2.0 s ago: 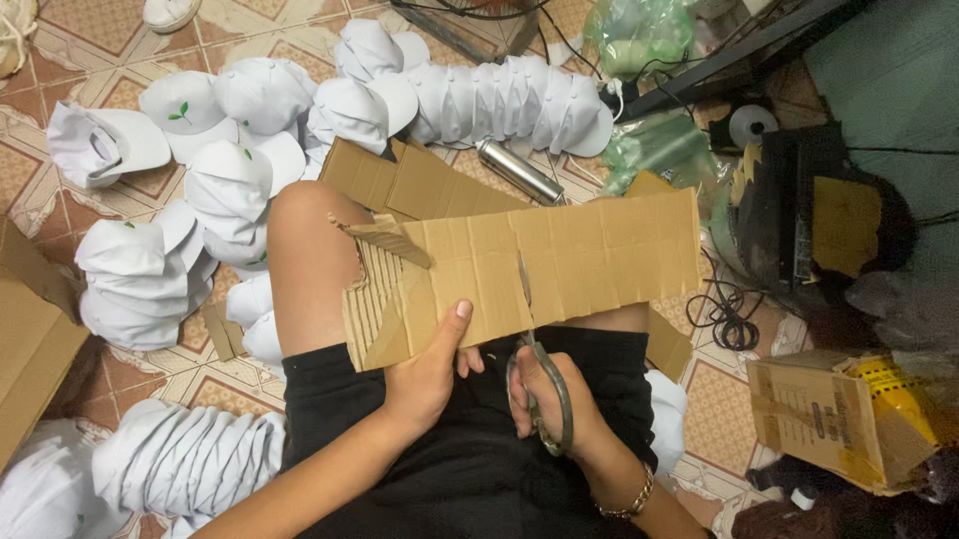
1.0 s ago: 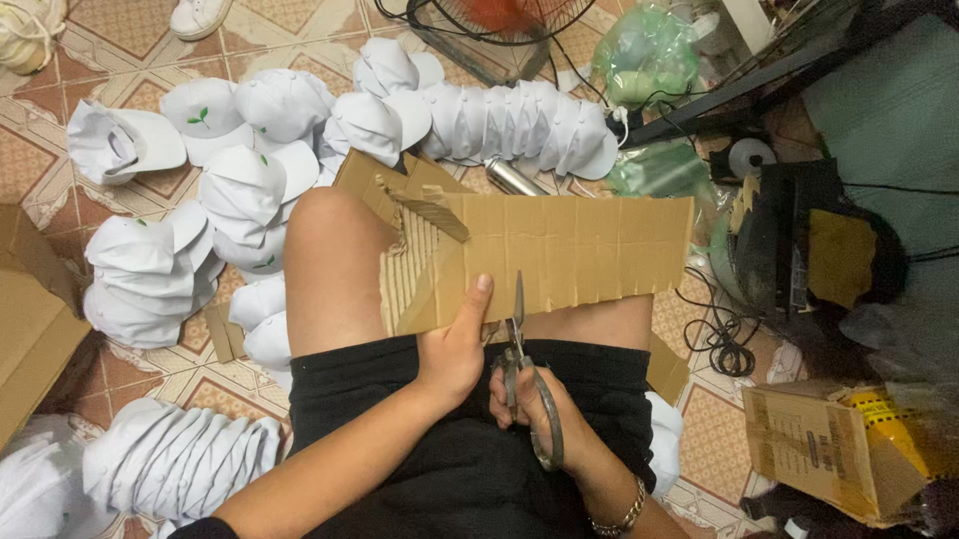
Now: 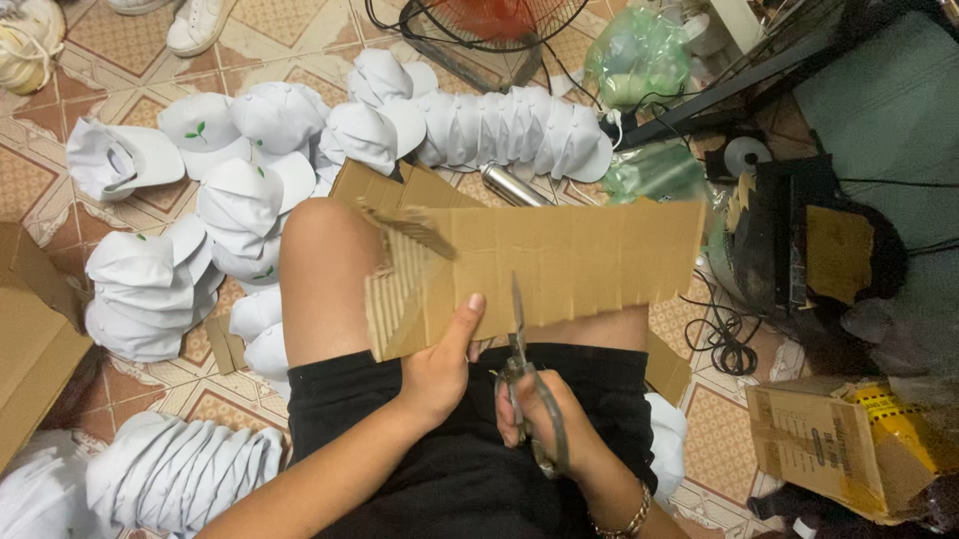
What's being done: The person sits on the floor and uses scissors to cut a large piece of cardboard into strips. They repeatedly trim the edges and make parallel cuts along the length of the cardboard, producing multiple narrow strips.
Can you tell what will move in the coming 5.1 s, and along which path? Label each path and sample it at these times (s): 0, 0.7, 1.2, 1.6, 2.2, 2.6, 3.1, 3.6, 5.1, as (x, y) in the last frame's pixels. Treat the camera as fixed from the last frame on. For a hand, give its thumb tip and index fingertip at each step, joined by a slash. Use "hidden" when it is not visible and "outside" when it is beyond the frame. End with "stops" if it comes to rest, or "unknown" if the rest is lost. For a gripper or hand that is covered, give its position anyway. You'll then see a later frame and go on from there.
metal scissors: (521, 365) (534, 361) (543, 359) (532, 370) (546, 363) (548, 360) (551, 361) (555, 358) (541, 376)
creased cardboard strip: (533, 269) (558, 293) (556, 288) (555, 219) (578, 252) (610, 270) (613, 292) (614, 288) (609, 266)
left hand: (474, 299)/(482, 329) (485, 322)/(493, 345) (438, 316)/(438, 294) (458, 269)/(464, 263) (480, 294)/(488, 288) (486, 309)/(494, 311) (497, 319)/(504, 322) (509, 322)/(456, 229) (510, 267)/(498, 254)
right hand: (530, 376)/(510, 422) (534, 359)/(514, 412) (521, 356)/(534, 409) (543, 376)/(520, 417) (536, 369)/(543, 415) (544, 361)/(531, 407) (544, 363)/(532, 407) (536, 355)/(544, 407) (531, 386)/(532, 429)

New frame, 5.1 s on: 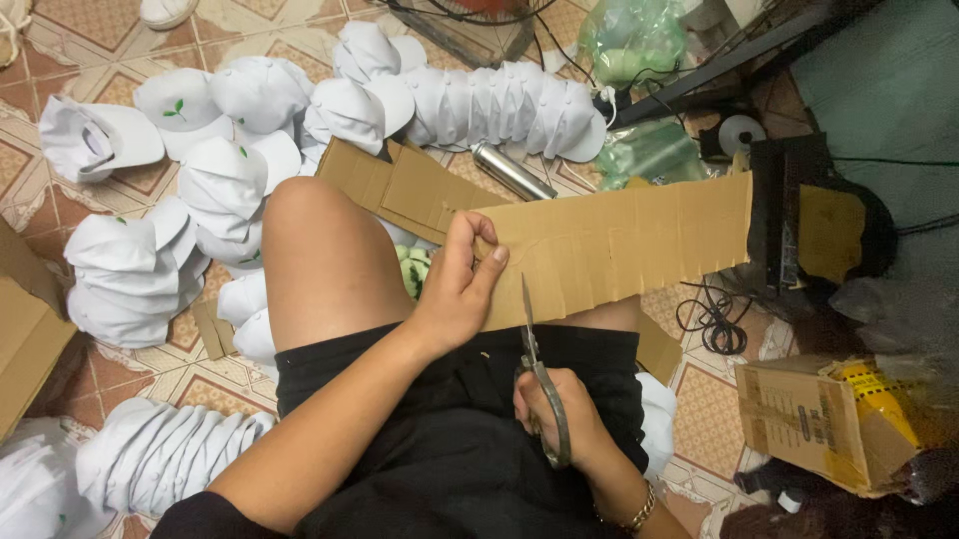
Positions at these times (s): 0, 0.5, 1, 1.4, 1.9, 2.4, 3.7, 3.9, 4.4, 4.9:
metal scissors: (533, 359) (546, 359) (545, 354) (534, 346) (532, 335) (538, 321) (524, 337) (532, 342) (565, 370) (556, 369)
creased cardboard strip: (602, 247) (634, 270) (635, 290) (625, 286) (632, 293) (693, 261) (663, 282) (694, 156) (440, 199) (392, 242)
left hand: (501, 249)/(489, 236) (524, 268)/(509, 254) (523, 279)/(509, 264) (514, 276)/(498, 262) (515, 287)/(499, 275) (500, 301)/(488, 288) (708, 277)/(704, 213) (698, 137)/(683, 126) (427, 195)/(410, 177) (387, 246)/(368, 225)
right hand: (524, 370)/(524, 411) (553, 361)/(530, 411) (551, 347)/(523, 402) (524, 340)/(519, 395) (533, 324)/(514, 368) (534, 318)/(526, 368) (504, 339)/(511, 384) (515, 352)/(520, 397) (554, 405)/(534, 410) (559, 388)/(521, 400)

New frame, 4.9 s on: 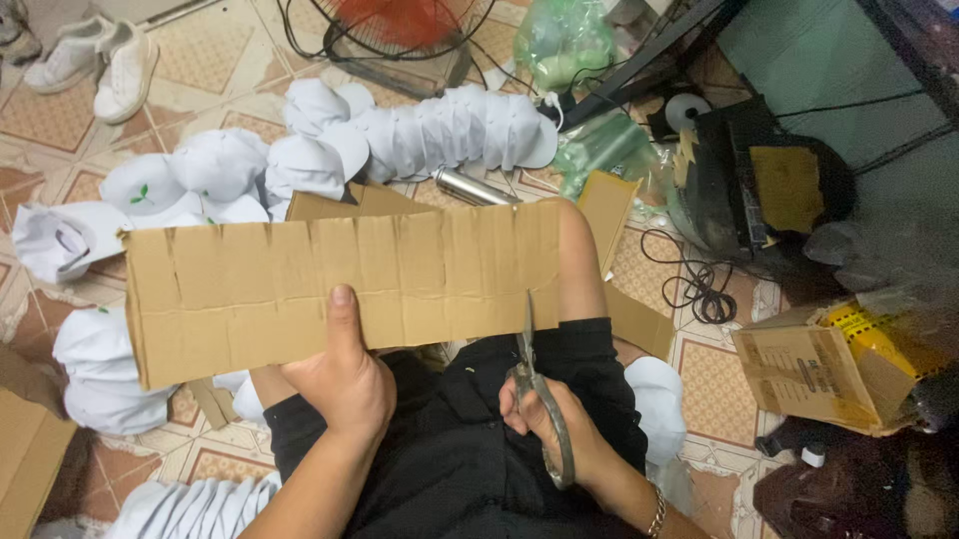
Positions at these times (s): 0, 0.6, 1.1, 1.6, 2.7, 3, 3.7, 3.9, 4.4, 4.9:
metal scissors: (530, 377) (536, 362) (527, 360) (511, 375) (495, 378) (491, 366) (500, 363) (488, 380) (487, 368) (490, 368)
creased cardboard strip: (348, 287) (349, 281) (336, 301) (304, 310) (293, 313) (318, 320) (315, 289) (314, 303) (338, 314) (324, 315)
left hand: (343, 292)/(323, 276) (387, 296)/(377, 288) (390, 311)/(371, 292) (384, 306)/(371, 293) (378, 299)/(371, 287) (410, 310)/(412, 302) (386, 307)/(393, 298) (391, 304)/(393, 298) (417, 318)/(422, 312) (411, 313)/(416, 307)
right hand: (533, 395)/(506, 413) (528, 376)/(530, 410) (511, 374)/(527, 415) (511, 393)/(506, 413) (483, 402)/(496, 417) (480, 392)/(486, 407) (486, 381)/(497, 415) (480, 407)/(492, 419) (478, 389)/(488, 416) (472, 387)/(502, 423)

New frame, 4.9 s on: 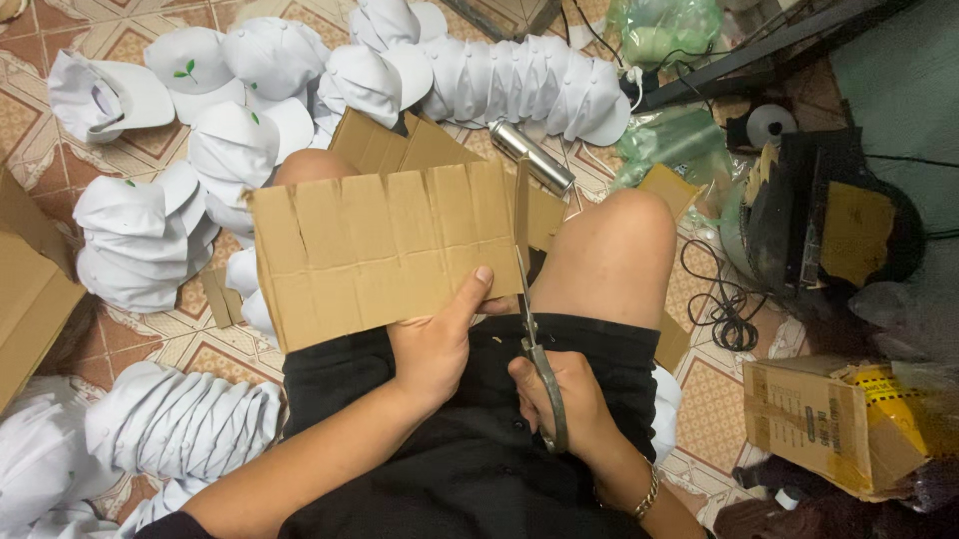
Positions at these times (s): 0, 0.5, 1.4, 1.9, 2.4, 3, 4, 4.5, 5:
creased cardboard strip: (390, 252) (411, 251) (427, 242) (427, 251) (431, 246) (415, 249) (434, 241) (435, 240) (424, 254)
left hand: (478, 272)/(483, 267) (480, 280)/(490, 271) (495, 267)/(489, 263) (503, 275)/(502, 277) (500, 270)/(500, 277) (445, 269)/(435, 246) (469, 254)/(464, 241) (472, 259)/(472, 252) (457, 264)/(470, 257)
right hand: (514, 361)/(530, 403) (535, 358)/(530, 402) (513, 366)/(508, 381) (524, 369)/(507, 387) (508, 366)/(513, 403) (514, 365)/(521, 408) (513, 362)/(501, 386) (510, 361)/(504, 397) (513, 344)/(513, 385)

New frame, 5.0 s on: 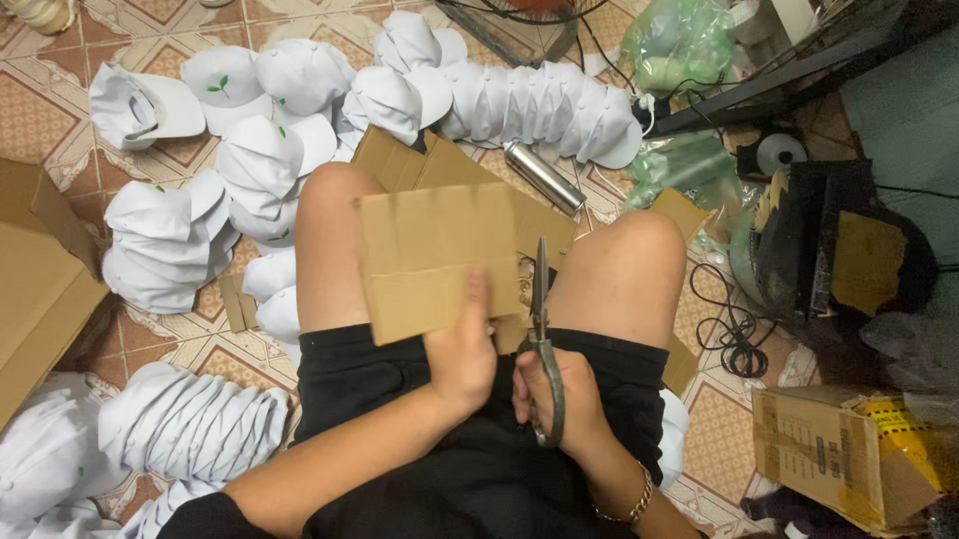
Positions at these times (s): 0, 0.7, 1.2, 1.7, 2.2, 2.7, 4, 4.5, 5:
metal scissors: (539, 340) (617, 314) (544, 354) (543, 349) (533, 359) (526, 354) (520, 356) (532, 353) (529, 349)
creased cardboard strip: (441, 262) (510, 266) (495, 238) (492, 243) (468, 225) (498, 244) (508, 244) (521, 254) (524, 254)
left hand: (472, 272)/(485, 267) (485, 290)/(492, 284) (477, 266)/(484, 263) (476, 276)/(485, 274) (468, 256)/(476, 257) (494, 275)/(495, 279) (494, 262)/(509, 270) (510, 276)/(523, 291) (506, 270)/(521, 286)
right hand: (524, 353)/(522, 395) (573, 323)/(563, 341) (544, 367)/(523, 393) (530, 364)/(533, 406) (534, 375)/(516, 398) (521, 367)/(513, 399) (515, 370)/(506, 405) (521, 364)/(516, 404) (512, 357)/(512, 405)

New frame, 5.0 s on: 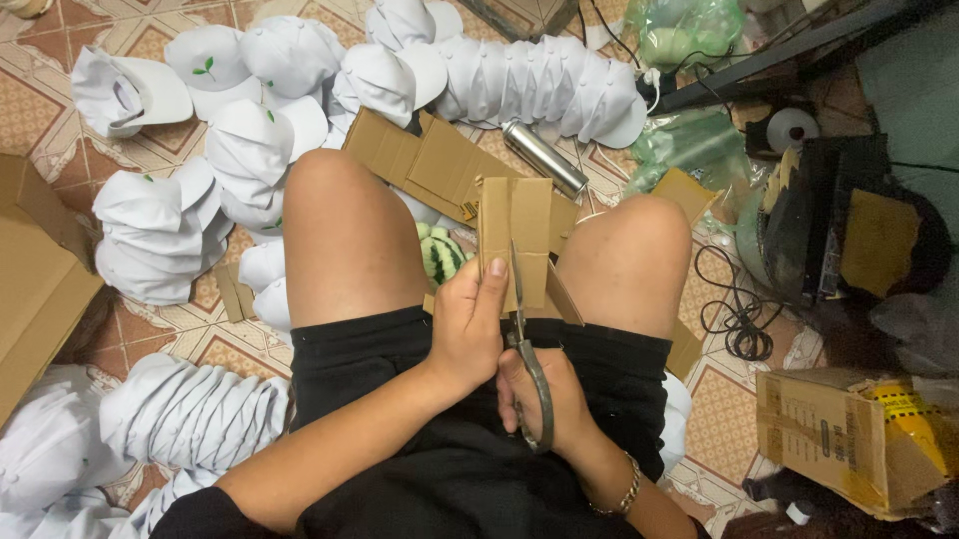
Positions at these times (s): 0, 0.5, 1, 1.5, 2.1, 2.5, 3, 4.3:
metal scissors: (523, 341) (519, 311) (537, 250) (557, 180) (571, 243) (563, 212) (616, 235) (554, 375)
creased cardboard strip: (515, 246) (514, 219) (524, 195) (496, 175) hidden hidden hidden hidden
large cardboard sheet: (454, 172) (454, 172) (454, 172) (454, 172) (467, 188) (466, 172) (375, 173) (267, 256)
left hand: (496, 262)/(513, 278) (508, 232)/(515, 260) (520, 203)/(532, 225) (501, 191)/(496, 207) (457, 154)/(422, 135) (462, 122)/(442, 111) (224, 133)/(197, 96) (451, 312)/(466, 297)
right hand: (505, 351)/(507, 397) (509, 321)/(505, 371) (536, 246)/(519, 294) (581, 178)/(539, 204) (557, 242)/(539, 256) (548, 207)/(534, 229) (577, 220)/(569, 225) (557, 406)/(522, 407)

